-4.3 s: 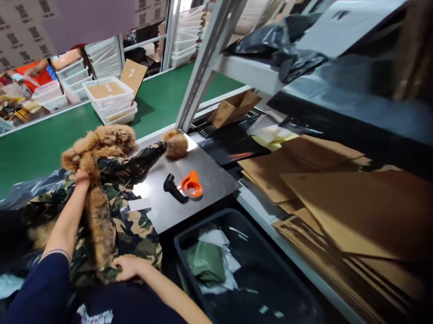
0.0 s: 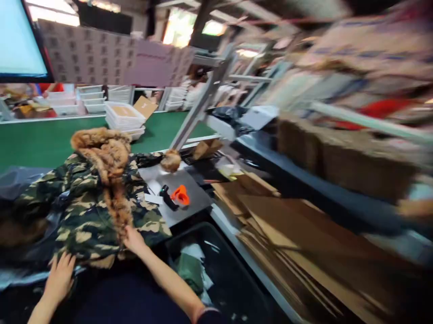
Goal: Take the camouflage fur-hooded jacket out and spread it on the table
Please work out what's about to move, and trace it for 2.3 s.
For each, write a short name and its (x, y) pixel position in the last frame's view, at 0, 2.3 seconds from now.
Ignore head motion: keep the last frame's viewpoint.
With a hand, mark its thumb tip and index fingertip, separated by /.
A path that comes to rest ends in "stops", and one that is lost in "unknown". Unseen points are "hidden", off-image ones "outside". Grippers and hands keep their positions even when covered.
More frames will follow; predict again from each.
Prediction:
camouflage fur-hooded jacket: (105, 198) (103, 210)
left hand: (57, 294)/(68, 275) (105, 290)/(110, 285)
right hand: (119, 246)/(117, 239) (128, 261)/(121, 254)

